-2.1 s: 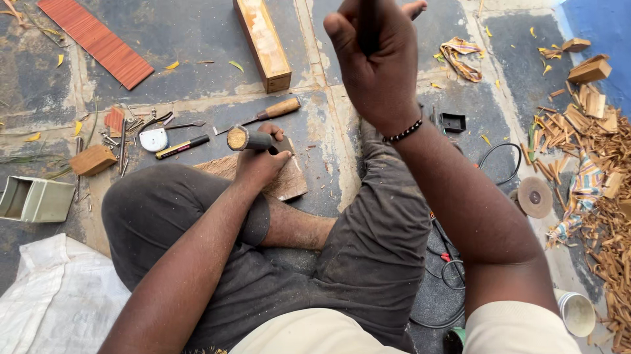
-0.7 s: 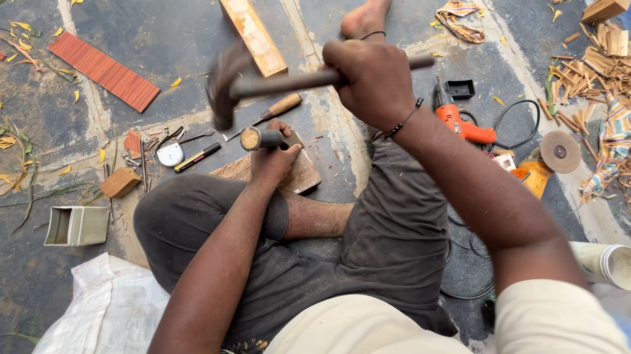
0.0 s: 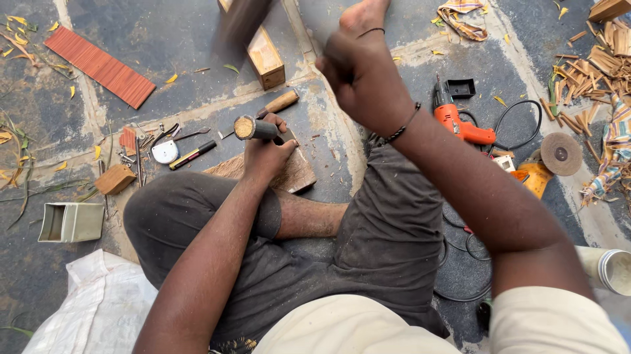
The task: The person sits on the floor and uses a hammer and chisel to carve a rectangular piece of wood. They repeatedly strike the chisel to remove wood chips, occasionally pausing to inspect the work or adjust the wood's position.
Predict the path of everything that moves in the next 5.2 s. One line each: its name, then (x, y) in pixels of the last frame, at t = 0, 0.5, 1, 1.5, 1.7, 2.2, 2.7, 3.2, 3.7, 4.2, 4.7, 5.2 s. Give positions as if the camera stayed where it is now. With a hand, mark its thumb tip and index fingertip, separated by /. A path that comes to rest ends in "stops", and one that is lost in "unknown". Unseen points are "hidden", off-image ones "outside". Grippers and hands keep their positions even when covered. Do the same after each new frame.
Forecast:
claw hammer: (311, 34) (318, 87) (378, 59) (415, 69) (376, 39) (293, 37) (321, 87) (323, 84) (295, 60) (320, 97) (322, 97) (392, 63)
right hand: (324, 62)/(332, 55) (336, 69)/(344, 67) (339, 82)/(346, 93) (377, 75)/(364, 87) (334, 65)/(339, 69) (321, 59)/(337, 61) (328, 59)/(341, 58) (342, 70)/(345, 63) (320, 69)/(330, 57) (322, 79)/(336, 77) (334, 80)/(344, 82) (352, 67)/(365, 90)

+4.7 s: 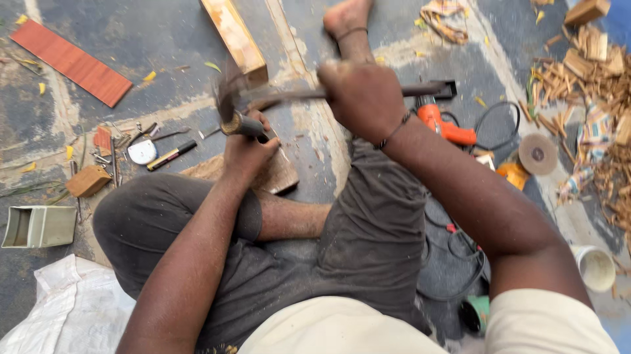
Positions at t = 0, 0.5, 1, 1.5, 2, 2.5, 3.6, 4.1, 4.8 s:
claw hammer: (311, 94) (379, 59) (327, 63) (327, 89) (317, 104) (341, 134) (330, 136) (338, 139) (334, 140)
wide chisel with black handle: (251, 128) (252, 124) (266, 115) (252, 120) (253, 127) (250, 109) (300, 82) (252, 76) (277, 100)
left hand: (281, 145)/(269, 132) (275, 137)/(263, 124) (280, 134)/(270, 124) (276, 135)/(264, 123) (277, 141)/(265, 126) (262, 119)/(256, 104) (281, 125)/(278, 124) (265, 103)/(262, 84) (268, 131)/(266, 130)
right hand: (322, 77)/(332, 79) (339, 63)/(353, 86) (345, 79)/(350, 77) (334, 71)/(346, 71) (330, 97)/(339, 97) (321, 131)/(326, 139) (316, 132)/(317, 139) (326, 130)/(325, 136) (320, 131)/(325, 138)

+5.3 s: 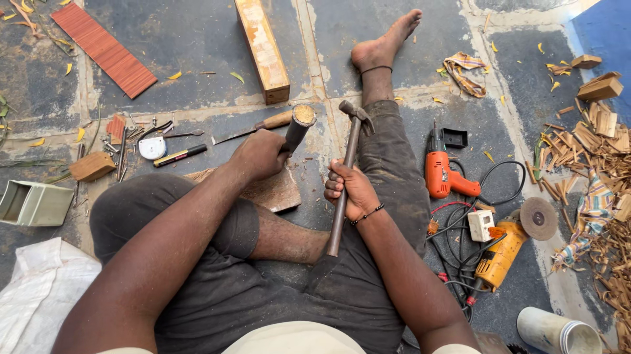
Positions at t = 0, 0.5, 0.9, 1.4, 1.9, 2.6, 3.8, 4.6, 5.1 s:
wide chisel with black handle: (296, 134) (297, 130) (303, 117) (296, 132) (310, 145) (313, 168) (315, 166) (312, 138) (329, 134)
left hand: (285, 155)/(284, 154) (291, 156)/(286, 155) (293, 152)/(289, 151) (284, 148)/(283, 147) (291, 160)/(291, 160) (287, 168)/(293, 166) (290, 168)/(295, 167) (291, 159)/(293, 157) (298, 154)/(297, 154)

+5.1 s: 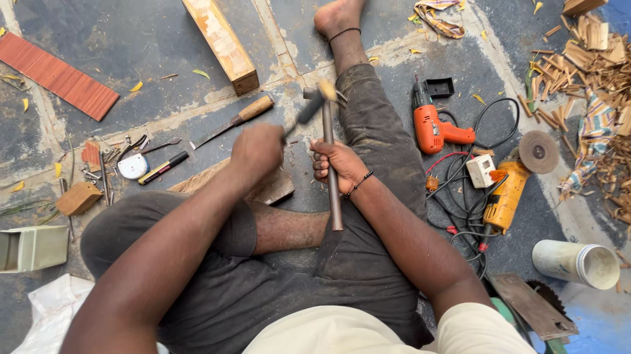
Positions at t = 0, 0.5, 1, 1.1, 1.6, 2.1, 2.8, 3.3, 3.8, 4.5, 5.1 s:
claw hammer: (330, 149) (328, 150) (332, 150) (331, 150) (336, 117) (360, 96) (351, 131) (365, 117) (374, 97) (341, 131) (331, 132)
wide chisel with black handle: (306, 114) (316, 105) (299, 98) (279, 81) (212, 63) (247, 61) (253, 90) (242, 115) (246, 116) (259, 125) (263, 123)
left hand: (278, 140)/(277, 140) (282, 137)/(280, 137) (280, 136)/(273, 135) (273, 126)/(266, 126) (240, 93)/(246, 77) (251, 107)/(260, 81) (270, 106)/(258, 110) (274, 114)/(259, 118) (278, 118)/(259, 122) (284, 125)/(272, 124) (287, 126)/(275, 115)
right hand: (312, 143)/(319, 146) (311, 141)/(315, 146) (316, 138)/(316, 144) (315, 139)/(316, 145) (315, 144)/(318, 144) (328, 125)/(332, 128) (312, 134)/(311, 144) (326, 123)/(322, 130) (338, 120)/(347, 121) (333, 121)/(336, 129) (321, 128)/(326, 133)

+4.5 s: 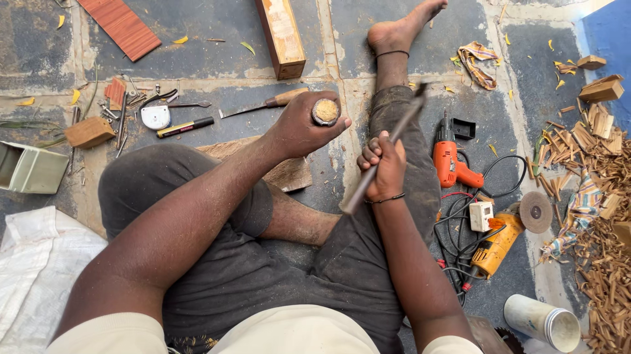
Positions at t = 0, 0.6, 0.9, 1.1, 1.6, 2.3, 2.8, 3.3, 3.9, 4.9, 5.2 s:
claw hammer: (389, 143) (377, 140) (378, 139) (377, 140) (522, 136) (449, 147) (413, 181) (424, 155) (454, 162) (455, 233) (423, 239)
wide chisel with black handle: (324, 114) (328, 113) (331, 112) (333, 113) (338, 120) (316, 95) (310, 102) (290, 110) (258, 128) (300, 200) (371, 279)
left hand: (349, 121)/(335, 117) (353, 123)/(341, 109) (355, 124)/(344, 107) (355, 124)/(344, 107) (358, 128)/(343, 122) (341, 100)/(325, 102) (334, 106)/(321, 99) (298, 118)/(309, 94) (267, 135)/(273, 129) (319, 216)/(336, 203) (365, 310)/(402, 339)
right hand: (385, 130)/(384, 139) (369, 134)/(372, 140) (369, 134)/(372, 139) (369, 134)/(372, 140) (493, 143)/(479, 138) (426, 153)/(433, 166) (402, 166)/(405, 177) (413, 173)/(427, 176) (443, 181)/(455, 184) (440, 224)/(433, 223) (434, 227)/(410, 214)

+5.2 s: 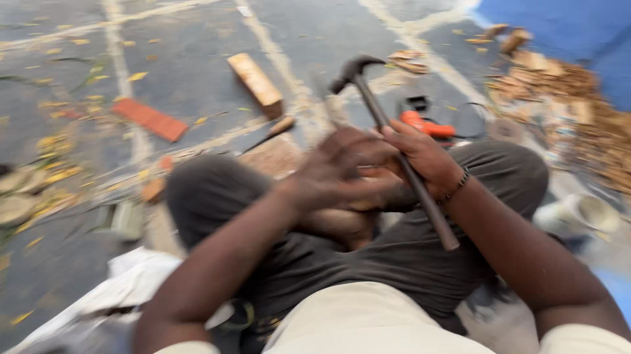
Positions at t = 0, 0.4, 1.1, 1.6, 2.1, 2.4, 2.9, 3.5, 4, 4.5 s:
claw hammer: (392, 143) (390, 142) (398, 149) (395, 162) (386, 153) (366, 151) (356, 145) (355, 117) (351, 122) (355, 113)
wide chisel with black handle: (355, 157) (378, 140) (389, 168) (388, 180) (379, 179) (363, 177) (355, 165) (353, 124) (349, 132) (341, 130)
thick brown wooden block: (268, 159) (268, 159) (266, 149) (236, 131) (223, 123) (207, 117) (209, 126) (218, 139) (199, 134) (213, 145)
left hand: (370, 194)/(391, 183) (371, 187)/(402, 192) (275, 177)/(267, 133) (265, 132)/(273, 113) (302, 126)/(301, 112) (315, 112)/(308, 90) (294, 126)/(286, 109) (232, 122)/(194, 121) (225, 121)/(186, 117) (194, 142)/(184, 167)
right hand: (391, 127)/(377, 132) (382, 138)/(379, 133) (389, 146)/(387, 144) (386, 156)/(384, 155) (380, 138)/(372, 141) (358, 140)/(354, 144) (350, 138)/(348, 142) (352, 122)/(357, 119) (351, 129)/(356, 121) (319, 121)/(324, 108)

